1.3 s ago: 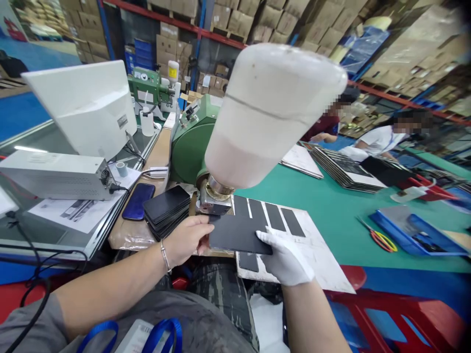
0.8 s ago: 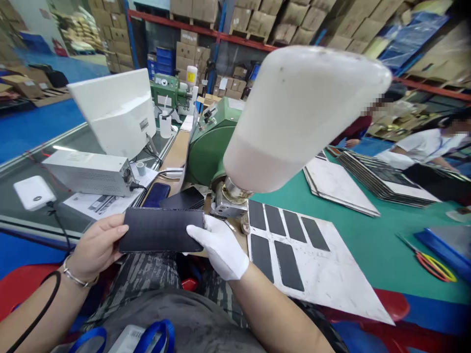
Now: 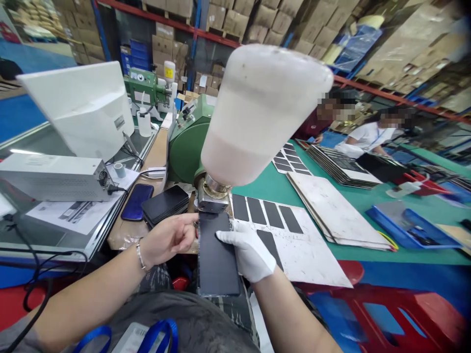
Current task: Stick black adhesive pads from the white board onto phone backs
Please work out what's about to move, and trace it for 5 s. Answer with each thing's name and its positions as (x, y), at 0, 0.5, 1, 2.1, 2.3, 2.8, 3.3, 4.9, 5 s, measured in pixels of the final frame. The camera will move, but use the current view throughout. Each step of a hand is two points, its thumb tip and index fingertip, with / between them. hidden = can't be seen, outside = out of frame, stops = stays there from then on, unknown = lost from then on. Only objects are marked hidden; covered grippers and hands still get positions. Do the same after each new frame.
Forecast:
black rectangular panel: (218, 255) (191, 258) (298, 251) (293, 253) stops
black rectangular panel: hidden hidden hidden (180, 282) (177, 290) (237, 245) (196, 227) (185, 258) (204, 252)
black rectangular panel: hidden hidden hidden hidden hidden (173, 267) (130, 272) (136, 307) (149, 306)
left hand: (188, 215)/(206, 220) (142, 225)/(169, 223) (179, 212)/(178, 208) (175, 276)/(188, 260) (176, 272)/(184, 272) (204, 234)/(207, 252) (174, 226)/(167, 235) (177, 269)/(174, 274) (184, 272)/(181, 275)
right hand: (216, 234)/(210, 224) (194, 253)/(182, 238) (299, 230)/(299, 226) (179, 264)/(179, 231) (182, 271)/(178, 239) (255, 239)/(252, 235) (215, 225)/(210, 224) (193, 241)/(199, 237) (215, 235)/(219, 233)

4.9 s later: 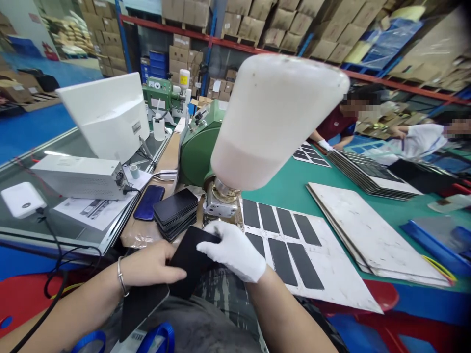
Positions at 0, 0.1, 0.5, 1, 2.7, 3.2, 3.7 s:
black rectangular panel: (191, 261) (210, 257) (250, 238) (158, 233) (337, 272) (333, 273) (333, 273)
black rectangular panel: (144, 305) (156, 305) (197, 267) hidden (164, 281) (197, 266) (223, 255)
left hand: (183, 271)/(180, 276) (191, 275)/(187, 278) (224, 230)/(219, 240) unknown
right hand: (201, 245)/(207, 242) (223, 241)/(227, 239) (265, 238)/(262, 234) (184, 230)/(175, 223) (332, 262)/(329, 250) (273, 243)/(272, 244) (244, 260)/(241, 282)

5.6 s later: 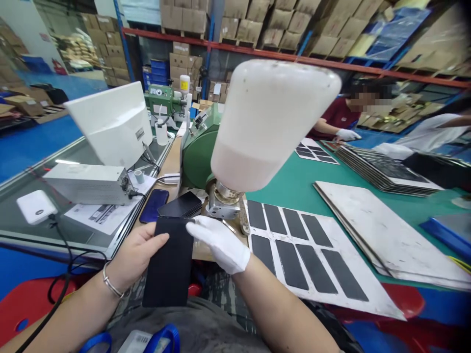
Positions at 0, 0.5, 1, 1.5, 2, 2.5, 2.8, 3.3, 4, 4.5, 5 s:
black rectangular panel: (169, 262) (237, 248) (198, 233) (246, 243) (195, 230) (176, 248) (214, 271) (214, 261) (291, 247) hidden hidden
left hand: (173, 234)/(178, 232) (218, 246)/(217, 251) unknown
right hand: (185, 227)/(181, 235) (254, 245)/(248, 236) (221, 232)/(215, 225) (262, 242)/(257, 235) (218, 229)/(214, 225) (200, 241)/(201, 236) (216, 269)/(216, 257) (213, 237)/(208, 229) (284, 243)/(279, 232) unknown

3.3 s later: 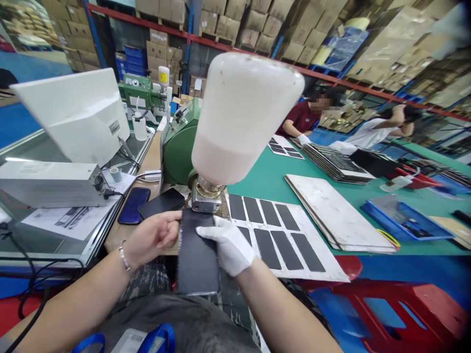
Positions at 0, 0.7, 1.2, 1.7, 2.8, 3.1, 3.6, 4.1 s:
black rectangular panel: (198, 252) (266, 233) hidden hidden (324, 249) stops
black rectangular panel: hidden hidden hidden hidden (211, 228) (157, 224) (194, 255) (199, 253)
left hand: (170, 214)/(189, 218) (163, 217)/(167, 217) unknown
right hand: (197, 229)/(192, 223) (262, 230)/(257, 220) unknown

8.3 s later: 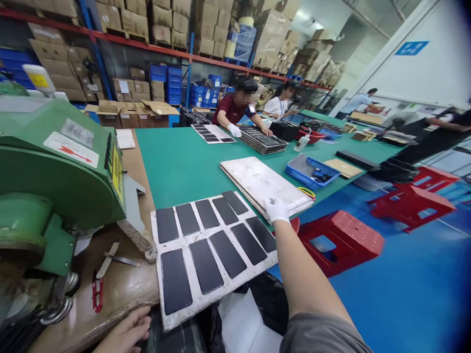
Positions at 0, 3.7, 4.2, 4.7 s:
left hand: (152, 318)/(153, 310) (168, 287)/(178, 277) stops
right hand: (264, 200)/(267, 200) (274, 212)/(278, 212) unknown

